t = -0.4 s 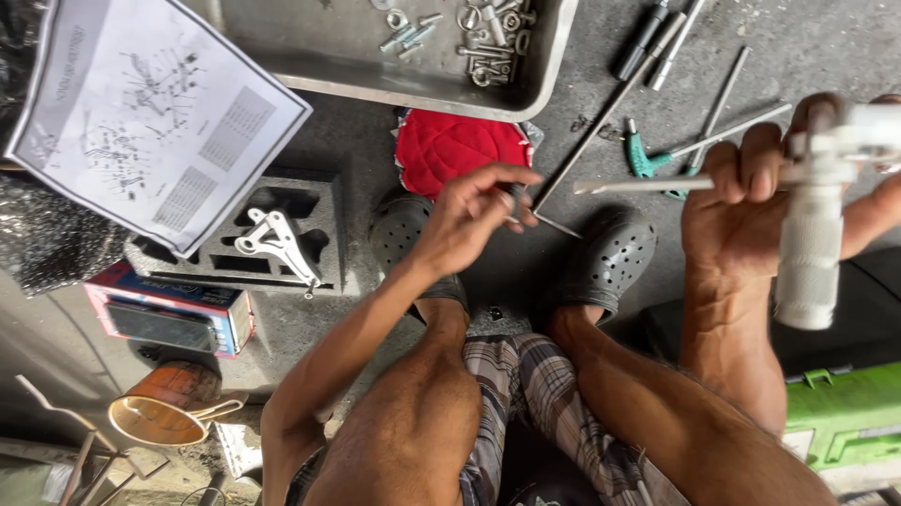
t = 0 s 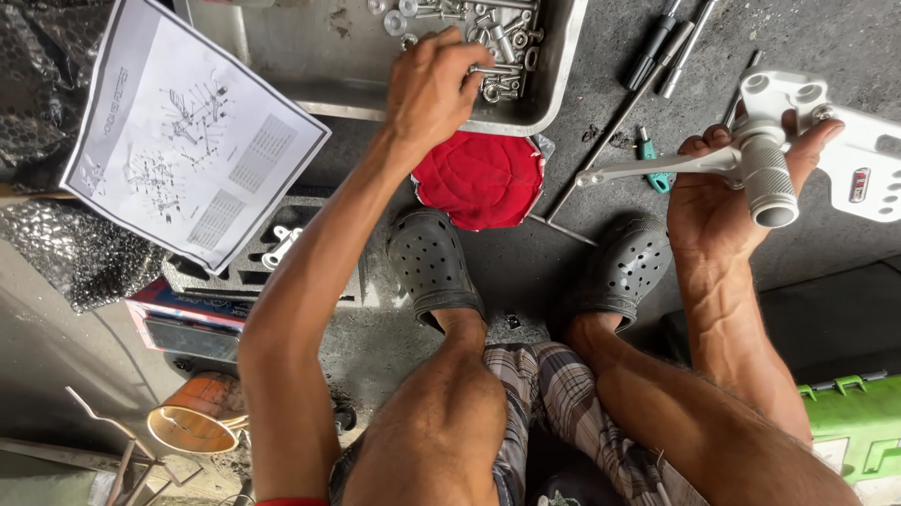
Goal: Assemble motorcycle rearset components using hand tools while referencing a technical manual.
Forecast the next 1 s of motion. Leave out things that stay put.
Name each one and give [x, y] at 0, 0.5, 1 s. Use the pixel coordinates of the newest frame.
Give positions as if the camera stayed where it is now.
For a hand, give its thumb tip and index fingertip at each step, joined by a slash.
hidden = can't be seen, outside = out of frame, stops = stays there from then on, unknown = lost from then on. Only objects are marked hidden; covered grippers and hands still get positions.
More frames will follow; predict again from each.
small dark ribbed toe peg: [521, 202] [516, 189] [512, 176]
left hand: [480, 74]/[486, 60] [482, 65]/[489, 43] [566, 179]/[560, 175]
right hand: [833, 136]/[765, 128] [821, 115]/[757, 103] [819, 125]/[769, 94]

